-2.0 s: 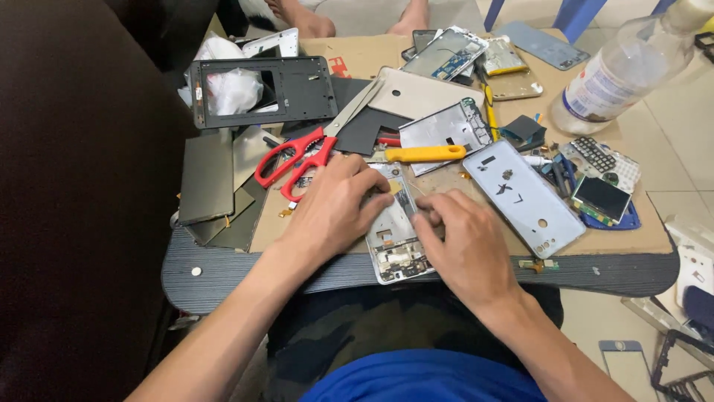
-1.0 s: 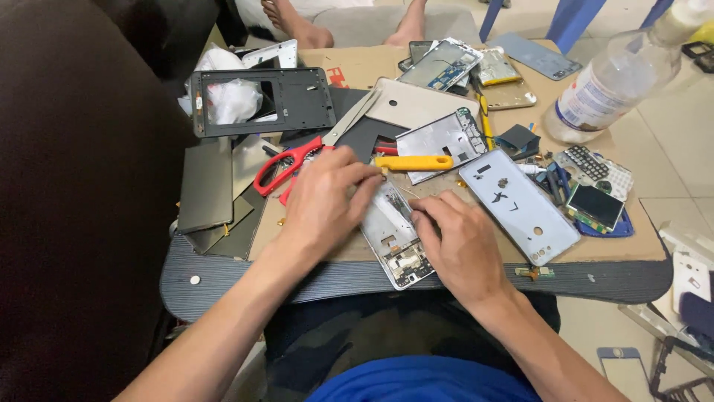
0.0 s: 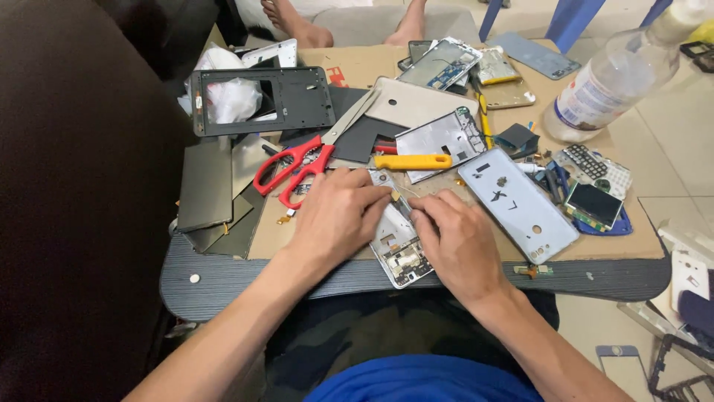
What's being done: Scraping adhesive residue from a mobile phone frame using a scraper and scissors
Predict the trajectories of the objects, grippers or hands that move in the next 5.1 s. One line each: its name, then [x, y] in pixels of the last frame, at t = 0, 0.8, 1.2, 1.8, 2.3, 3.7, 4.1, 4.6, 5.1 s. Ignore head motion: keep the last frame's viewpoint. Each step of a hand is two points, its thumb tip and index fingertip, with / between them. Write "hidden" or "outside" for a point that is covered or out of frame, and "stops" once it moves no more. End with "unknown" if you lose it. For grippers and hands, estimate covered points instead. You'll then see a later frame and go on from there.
small yellowish scraper blade: [395, 195] [391, 195] [388, 190] [384, 182] hidden hidden hidden hidden hidden
left hand: [384, 199]/[387, 198] [387, 209]/[388, 211] [397, 213]/[396, 220] [388, 192]/[375, 194] [386, 210]/[395, 187] [392, 211]/[392, 212] [386, 194]/[384, 193] [383, 206]/[384, 207] [380, 195]/[382, 192]

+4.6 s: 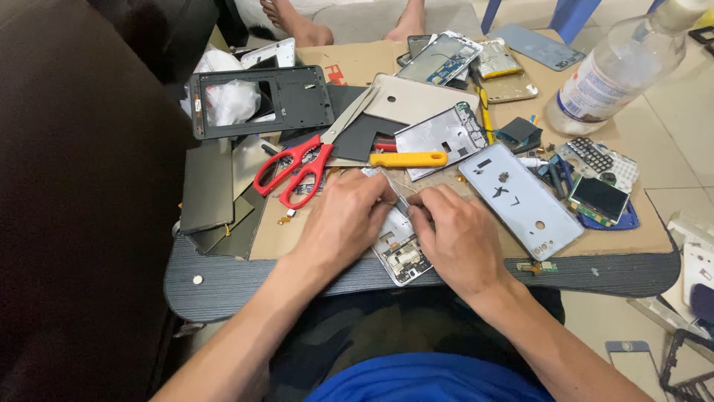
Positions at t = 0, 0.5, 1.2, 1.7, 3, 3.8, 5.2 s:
left hand: [384, 204]/[384, 205] [380, 193]/[381, 190] [382, 201]/[389, 201] [385, 191]/[390, 192] [382, 210]/[385, 210] [376, 203]/[375, 207] [375, 198]/[378, 197]

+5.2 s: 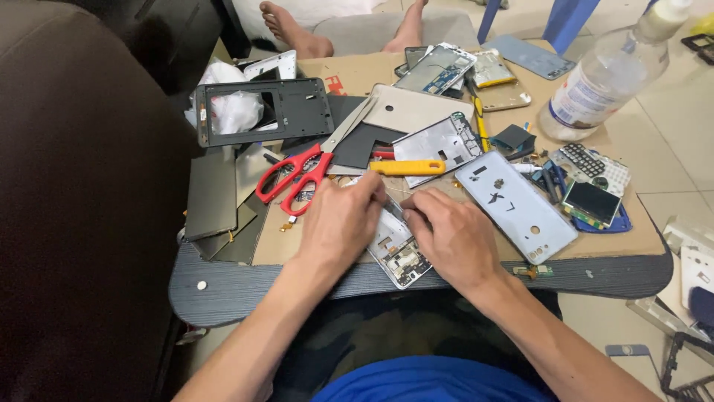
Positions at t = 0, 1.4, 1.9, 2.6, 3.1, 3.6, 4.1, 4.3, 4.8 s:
left hand: [372, 204]/[375, 202] [373, 206]/[378, 205] [365, 200]/[367, 199] [385, 222]/[387, 222] [365, 199]/[377, 194] [362, 197]/[372, 192] [374, 210]/[378, 205] [375, 208]/[379, 205] [391, 217]/[390, 211]
right hand: [407, 211]/[403, 214] [405, 213]/[403, 215] [404, 212]/[401, 212] [406, 212]/[404, 209] [415, 213]/[408, 187] [409, 211]/[397, 197] [404, 188]/[400, 178] [398, 187]/[395, 180] [399, 183]/[391, 176]

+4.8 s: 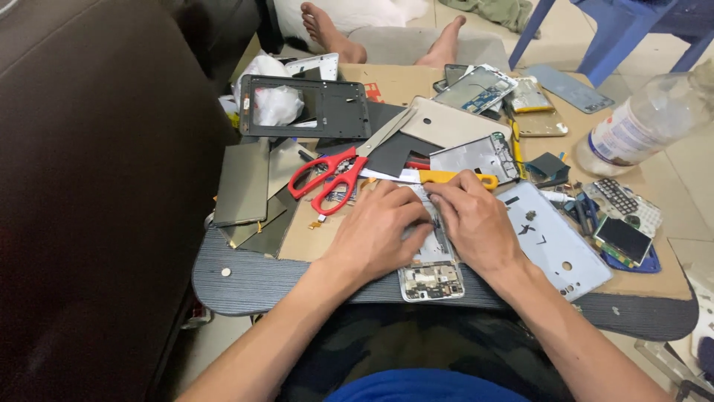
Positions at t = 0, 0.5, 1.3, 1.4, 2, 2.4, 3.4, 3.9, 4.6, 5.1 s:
left hand: [425, 230]/[424, 223] [421, 225]/[425, 226] [427, 222]/[430, 223] [426, 237]/[429, 239] [427, 220]/[426, 226] [420, 235]/[416, 240] [425, 226]/[423, 232] [426, 222]/[429, 227] [409, 209]/[411, 212] [410, 219]/[410, 225]

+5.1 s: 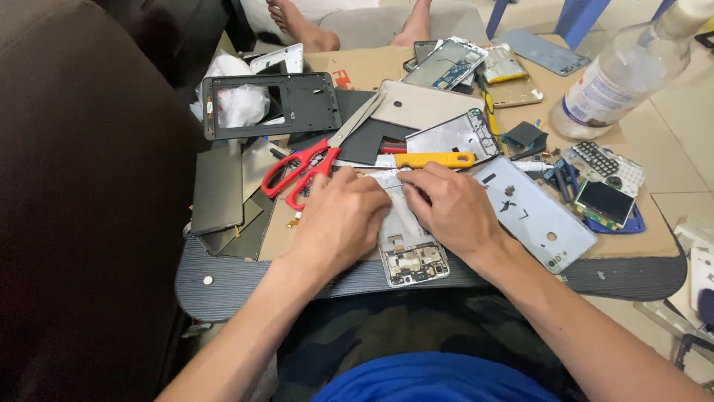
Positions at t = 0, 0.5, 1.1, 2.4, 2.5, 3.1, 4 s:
left hand: [382, 206]/[384, 212] [377, 198]/[382, 203] [377, 197]/[380, 200] [354, 194]/[361, 183] [357, 197]/[358, 181] [373, 199]/[363, 182] [375, 198]/[367, 179]
right hand: [407, 183]/[403, 177] [406, 182]/[400, 178] [407, 183]/[401, 179] [402, 202]/[410, 189] [393, 202]/[404, 190] [396, 201]/[400, 206] [392, 196]/[399, 205]

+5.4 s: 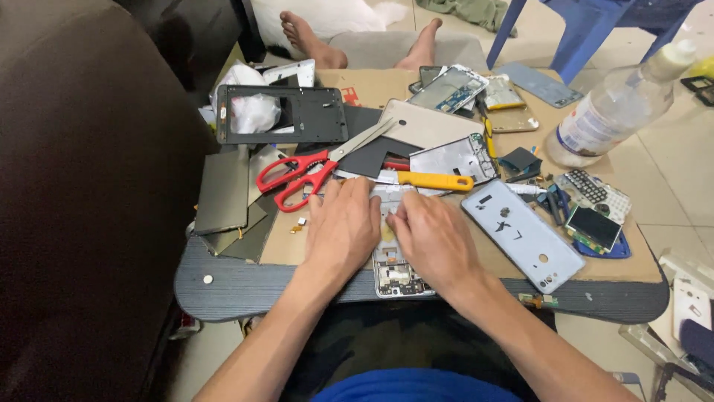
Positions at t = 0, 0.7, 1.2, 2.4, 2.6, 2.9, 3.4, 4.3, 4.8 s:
right hand: [395, 217]/[405, 223] [392, 204]/[398, 213] [399, 229]/[409, 233] [394, 203]/[399, 211] [400, 228]/[409, 237] [391, 203]/[399, 211] [392, 209]/[399, 218] [392, 218]/[403, 225] [389, 217]/[403, 226]

